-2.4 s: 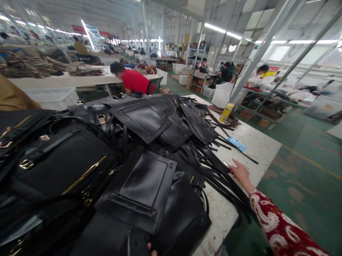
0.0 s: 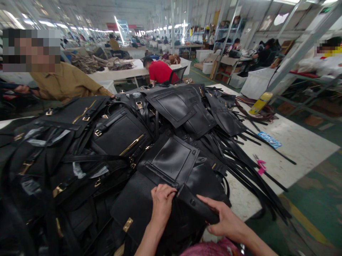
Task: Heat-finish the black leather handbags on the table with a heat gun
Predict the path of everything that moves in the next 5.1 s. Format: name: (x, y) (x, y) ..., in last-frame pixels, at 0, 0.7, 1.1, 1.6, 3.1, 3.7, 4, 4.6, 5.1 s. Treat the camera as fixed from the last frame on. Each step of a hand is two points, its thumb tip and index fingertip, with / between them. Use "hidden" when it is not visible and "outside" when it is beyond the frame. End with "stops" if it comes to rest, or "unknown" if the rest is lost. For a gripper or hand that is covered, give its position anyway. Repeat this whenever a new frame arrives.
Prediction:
black heat gun: (207, 212) (200, 194) (197, 215) (186, 226) (189, 208) (173, 202) (186, 201) (195, 218) (203, 222)
black leather handbag panel: (158, 185) (157, 186) (158, 187) (156, 189) (155, 189) (155, 189) (158, 189) (168, 199) (169, 198)
left hand: (176, 193)/(178, 193) (170, 201)/(175, 203) (158, 213)/(163, 205) (153, 211)/(159, 205) (155, 207)/(162, 203) (151, 210)/(153, 198) (135, 192)/(132, 182) (147, 196)/(147, 197) (146, 199)/(145, 197)
right hand: (212, 229)/(197, 196) (202, 212)/(190, 183) (205, 232)/(185, 209) (191, 239)/(174, 210) (190, 226)/(181, 196) (172, 218)/(164, 195) (183, 213)/(177, 187) (203, 235)/(191, 209) (205, 241)/(196, 207)

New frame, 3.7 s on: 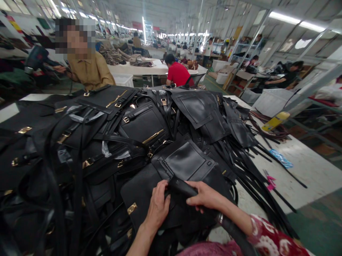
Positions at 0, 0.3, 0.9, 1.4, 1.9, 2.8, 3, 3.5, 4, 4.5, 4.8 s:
black heat gun: (192, 193) (204, 195) (212, 211) (221, 217) (228, 226) (213, 215) (211, 217) (213, 210) (202, 199) (201, 203) (208, 193)
black leather handbag panel: (168, 181) (170, 182) (179, 192) (181, 192) (179, 193) (168, 186) (167, 185) (167, 180) stops
left hand: (168, 197)/(171, 186) (155, 178)/(152, 169) (165, 184)/(162, 186) (164, 187)/(160, 185) (161, 186)/(154, 185) (173, 226)/(169, 219) (170, 211)/(170, 207) (176, 194)/(177, 192) (174, 195)/(177, 192) (174, 196)/(176, 195) (173, 196)/(173, 191)
right hand: (192, 206)/(183, 186) (203, 205)/(195, 181) (221, 227)/(209, 203) (224, 232)/(212, 203) (230, 240)/(217, 207) (215, 227)/(206, 199) (216, 234)/(205, 203) (218, 223)/(205, 192) (202, 206)/(193, 181) (203, 218)/(191, 190) (204, 199)/(197, 176)

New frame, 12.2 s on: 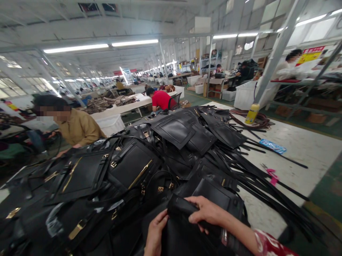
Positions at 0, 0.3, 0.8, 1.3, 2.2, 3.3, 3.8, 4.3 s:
black heat gun: (193, 212) (187, 214) (216, 221) (203, 220) (201, 215) (221, 186) (236, 185) (261, 210)
black leather handbag panel: (195, 217) (194, 219) (191, 217) (192, 219) (194, 210) (198, 214) (164, 181) (187, 210)
left hand: (169, 218)/(170, 211) (170, 216)/(172, 211) (178, 206)/(176, 209) (180, 210)/(181, 214) (173, 207)/(175, 204) (183, 214)/(183, 210) (145, 203)/(149, 187) outside/(187, 232)
right hand: (192, 223)/(180, 205) (185, 223)/(176, 200) (217, 236)/(204, 204) (208, 239)/(194, 205) (202, 229)/(192, 209) (209, 179)/(206, 173) (224, 173)/(224, 164) (255, 214)/(251, 194)

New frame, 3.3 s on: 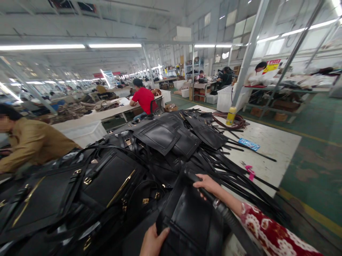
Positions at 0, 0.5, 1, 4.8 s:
black heat gun: (206, 190) (220, 187) (242, 210) (150, 249)
black leather handbag panel: (184, 224) (144, 195) (174, 221) hidden
left hand: (168, 228)/(169, 223) (119, 227)/(125, 207) outside/(173, 247) unknown
right hand: (195, 185)/(192, 178) (208, 177)/(208, 167) (237, 215)/(233, 194) outside/(140, 250)

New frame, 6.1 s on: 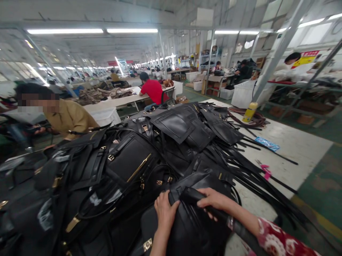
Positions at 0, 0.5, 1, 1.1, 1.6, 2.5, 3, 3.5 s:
black heat gun: (203, 202) (193, 184) (202, 205) (198, 211) (194, 204) (218, 179) (239, 190) (229, 202)
black leather handbag panel: (184, 213) (183, 209) (186, 213) (187, 214) (186, 213) (194, 211) (185, 212) (176, 214)
left hand: (176, 201)/(170, 191) (172, 196)/(165, 189) (173, 208)/(179, 199) (173, 208)/(177, 202) (174, 209)/(178, 204) (180, 202)/(176, 199) unknown
right hand: (201, 206)/(192, 196) (182, 186)/(179, 175) (200, 216)/(192, 194) (198, 219)/(189, 200) (193, 213)/(188, 204) (209, 174)/(206, 169) (230, 188)/(225, 174) (220, 199)/(213, 186)

